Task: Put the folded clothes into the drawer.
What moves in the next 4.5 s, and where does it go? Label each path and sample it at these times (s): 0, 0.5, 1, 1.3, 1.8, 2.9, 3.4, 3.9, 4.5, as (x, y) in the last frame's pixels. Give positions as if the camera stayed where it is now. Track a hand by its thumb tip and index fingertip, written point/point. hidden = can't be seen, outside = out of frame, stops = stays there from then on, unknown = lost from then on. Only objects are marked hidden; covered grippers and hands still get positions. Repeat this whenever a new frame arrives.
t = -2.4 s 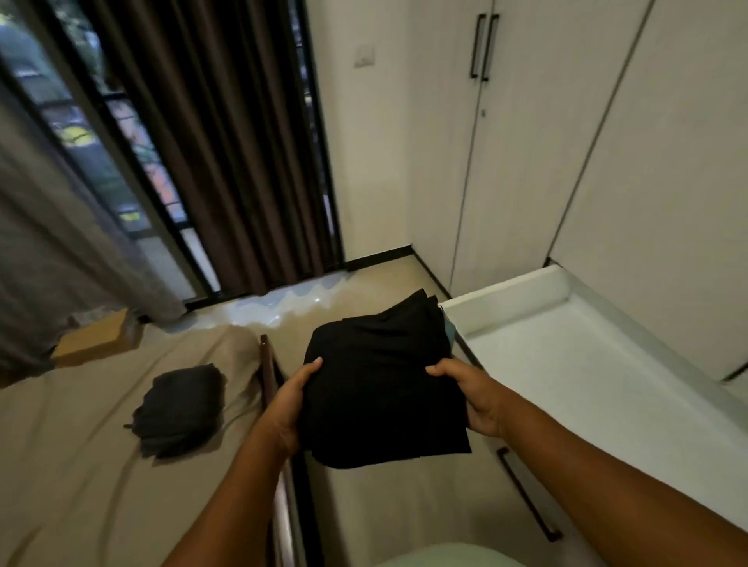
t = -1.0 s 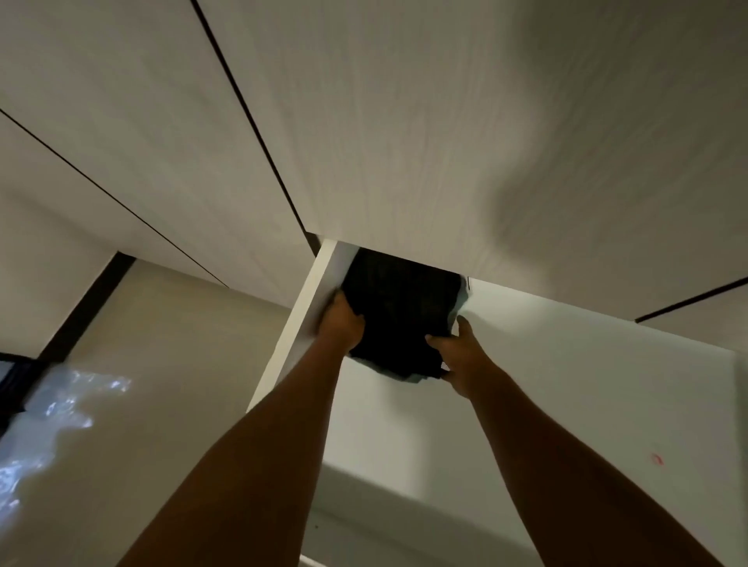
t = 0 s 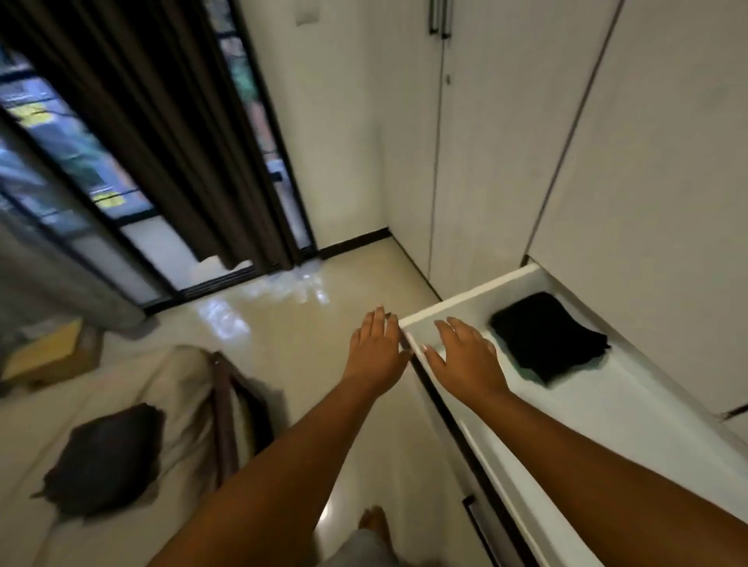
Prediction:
folded red and white checkered cloth: hidden outside outside outside outside outside outside (603, 499) (475, 358)
left hand: (401, 348)/(381, 314) outside outside outside outside outside outside/(575, 551) (586, 483)/(556, 458) (466, 355)/(465, 329)
right hand: (415, 347)/(428, 323) outside/(128, 534) outside outside outside outside/(302, 556) outside (616, 528)/(617, 500) (463, 374)/(466, 368)

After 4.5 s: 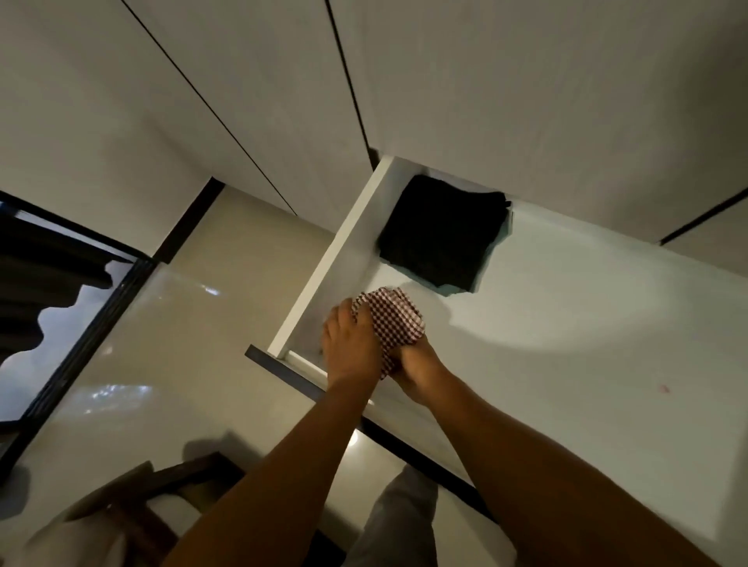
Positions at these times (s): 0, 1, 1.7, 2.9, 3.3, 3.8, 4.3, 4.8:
folded red and white checkered cloth: (390, 325) (370, 338) stops
left hand: (378, 334)/(361, 300) (337, 416)/(304, 374) outside outside outside outside outside outside
right hand: (388, 352)/(388, 336) (336, 418)/(345, 367) outside outside outside outside outside outside

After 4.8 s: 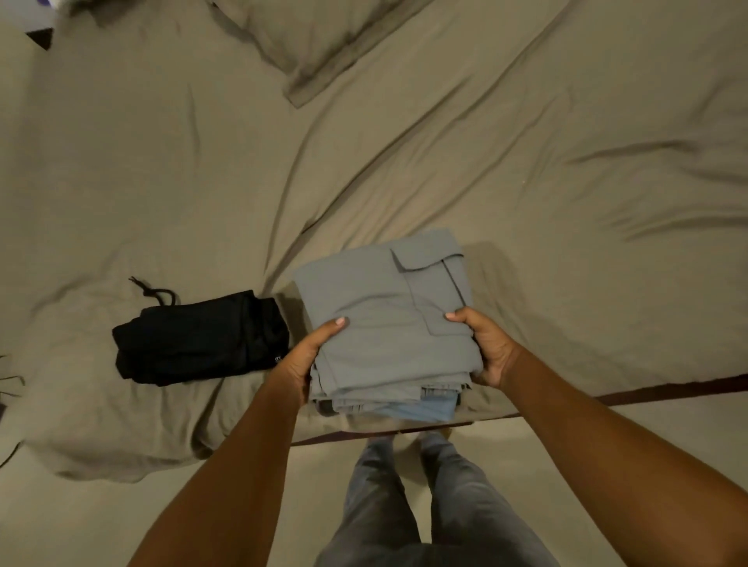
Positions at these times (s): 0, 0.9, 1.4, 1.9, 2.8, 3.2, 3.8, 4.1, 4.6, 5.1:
stack of folded light gray trousers: (389, 325) outside outside outside outside outside stops
left hand: (349, 323)/(355, 334) outside outside outside outside outside outside outside outside outside
right hand: (444, 321)/(422, 328) outside outside outside outside outside outside outside outside outside

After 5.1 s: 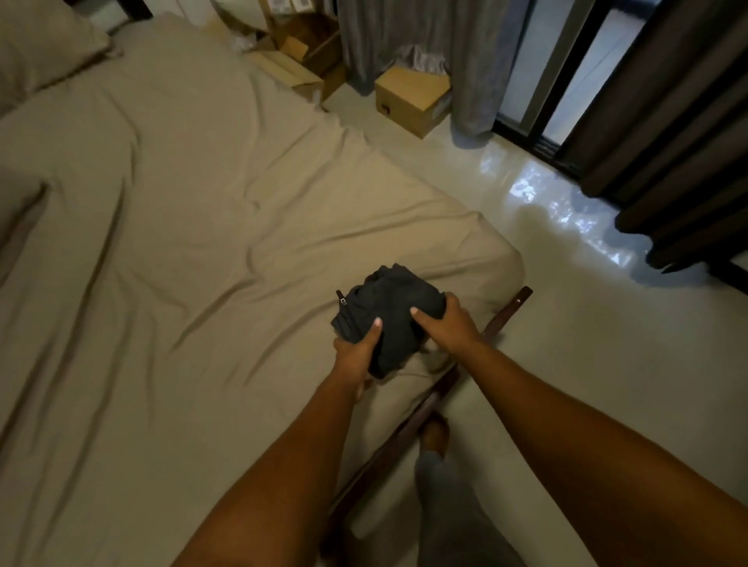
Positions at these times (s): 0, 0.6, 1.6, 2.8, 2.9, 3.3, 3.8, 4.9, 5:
folded dark gray garment: (389, 318) (384, 328) outside outside outside outside outside stops
left hand: (383, 318)/(347, 335) (369, 327)/(374, 331) outside outside outside outside outside outside outside
right hand: (409, 307)/(441, 293) (413, 318)/(419, 317) outside outside outside outside outside outside outside

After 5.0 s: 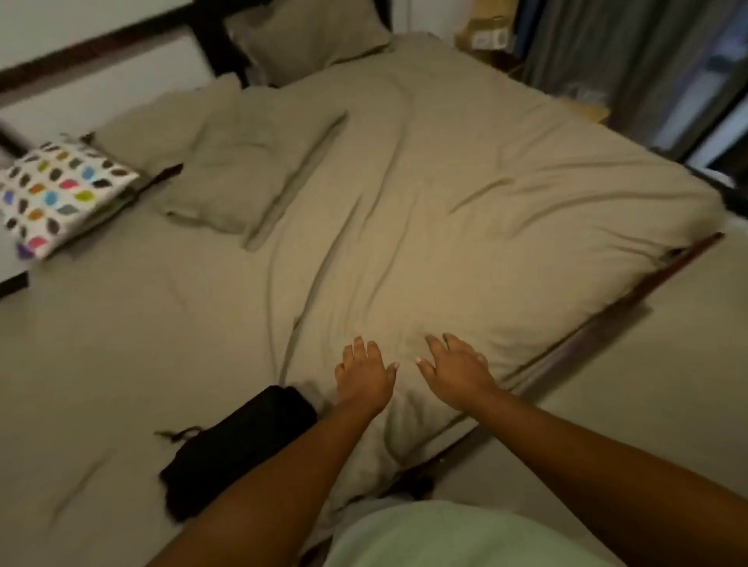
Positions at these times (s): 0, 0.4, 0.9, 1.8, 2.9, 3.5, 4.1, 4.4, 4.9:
folded black drawstring shorts: (234, 447) (234, 447) (235, 446) (262, 431) (611, 372) outside outside outside outside
left hand: (394, 364)/(368, 343) (296, 429)/(269, 432) (241, 439)/(257, 458) (222, 456)/(245, 444) (557, 304)/(550, 300) outside outside outside outside
right hand: (416, 357)/(427, 337) (310, 416)/(319, 389) (261, 418)/(302, 404) (299, 417)/(295, 408) (719, 402)/(682, 387) outside unknown

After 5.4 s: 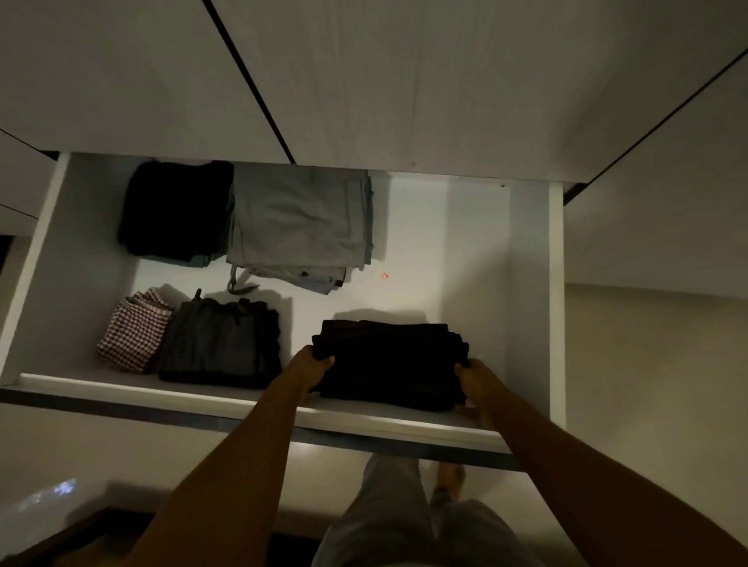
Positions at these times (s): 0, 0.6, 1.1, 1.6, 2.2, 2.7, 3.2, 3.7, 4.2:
folded black drawstring shorts: (389, 364) (386, 400) stops
left hand: (335, 358)/(325, 355) (317, 410)/(279, 368) (210, 501)/(161, 449) outside outside outside outside (238, 497)/(210, 446) (260, 448)/(267, 434)
right hand: (457, 365)/(459, 368) (424, 414)/(445, 364) (257, 541)/(266, 458) outside outside outside outside (265, 493)/(270, 427) (376, 463)/(361, 436)

